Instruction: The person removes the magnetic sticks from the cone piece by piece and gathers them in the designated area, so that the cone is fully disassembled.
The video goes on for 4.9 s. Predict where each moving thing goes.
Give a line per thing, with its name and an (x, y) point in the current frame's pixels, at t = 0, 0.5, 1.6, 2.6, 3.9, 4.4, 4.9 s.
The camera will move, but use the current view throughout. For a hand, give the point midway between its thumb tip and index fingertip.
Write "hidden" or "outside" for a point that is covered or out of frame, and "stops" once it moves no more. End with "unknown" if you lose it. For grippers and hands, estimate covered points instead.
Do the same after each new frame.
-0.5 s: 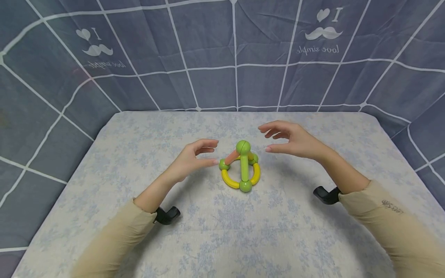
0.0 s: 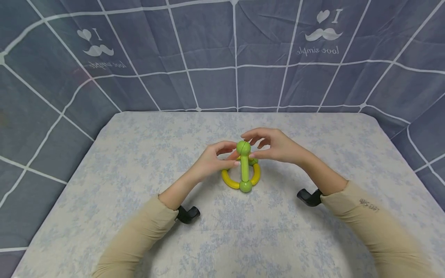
green magnetic ball: (243, 148) (244, 149) (244, 149) (253, 140) (283, 131) (283, 130) (282, 134)
right hand: (244, 148) (238, 151) (239, 151) (248, 141) (278, 132) stops

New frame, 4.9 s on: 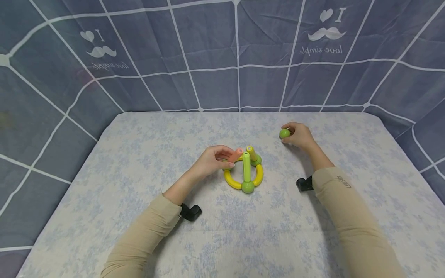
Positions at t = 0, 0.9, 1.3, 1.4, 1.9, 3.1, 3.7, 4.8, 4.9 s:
straight yellow magnetic stick: (252, 153) (252, 153) (252, 153) (252, 153) (252, 153) (256, 143) (254, 141) (281, 129) (283, 129)
right hand: (281, 134) (283, 133) (277, 134) (272, 139) (250, 155) (251, 150) (249, 147) (276, 137) (279, 135)

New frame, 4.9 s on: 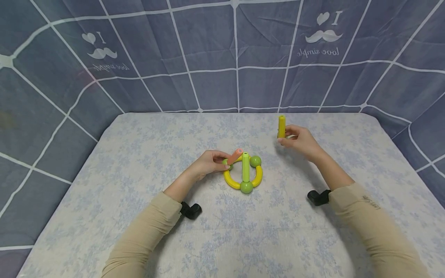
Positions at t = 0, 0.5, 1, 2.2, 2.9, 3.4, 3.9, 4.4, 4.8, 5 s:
straight yellow magnetic stick: (282, 129) (296, 124) (300, 129) (294, 134) stops
right hand: (277, 136) (292, 130) (297, 133) (294, 138) (299, 137) (289, 140) (253, 165) (243, 175) stops

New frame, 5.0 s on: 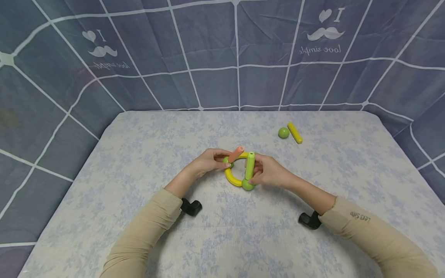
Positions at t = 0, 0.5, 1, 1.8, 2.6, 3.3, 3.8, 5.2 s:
lime green magnetic stick: (250, 166) (252, 165) (254, 164) (256, 158) (272, 140) (295, 125) (309, 122) (301, 133)
right hand: (245, 176) (246, 174) (246, 174) (250, 166) (269, 149) (292, 135) (307, 130) (301, 138)

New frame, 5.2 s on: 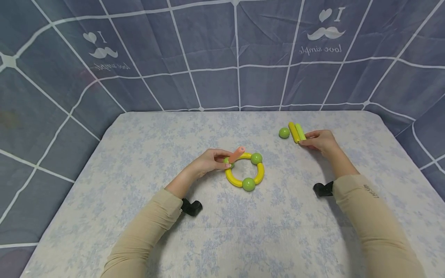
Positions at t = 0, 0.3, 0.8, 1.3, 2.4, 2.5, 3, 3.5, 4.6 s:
salmon pink magnetic stick: (236, 155) (236, 155) (236, 155) (236, 155) (236, 154) (236, 152) (231, 146) stops
right hand: (301, 139) (301, 139) (302, 138) (296, 137) (229, 157) (230, 156) (227, 149) (228, 148) (230, 145)

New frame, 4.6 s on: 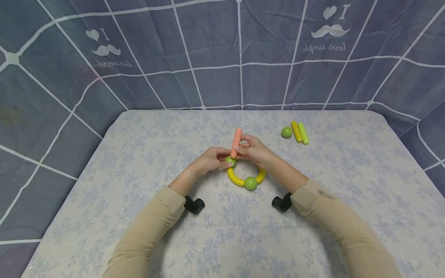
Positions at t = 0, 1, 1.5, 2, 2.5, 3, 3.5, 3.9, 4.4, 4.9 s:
salmon pink magnetic stick: (236, 143) (249, 138) (262, 134) (288, 130) (309, 127) (314, 131) (310, 131) stops
right hand: (232, 144) (246, 140) (260, 137) (284, 131) (304, 127) (310, 130) (308, 131) (308, 132) (307, 133) (311, 131)

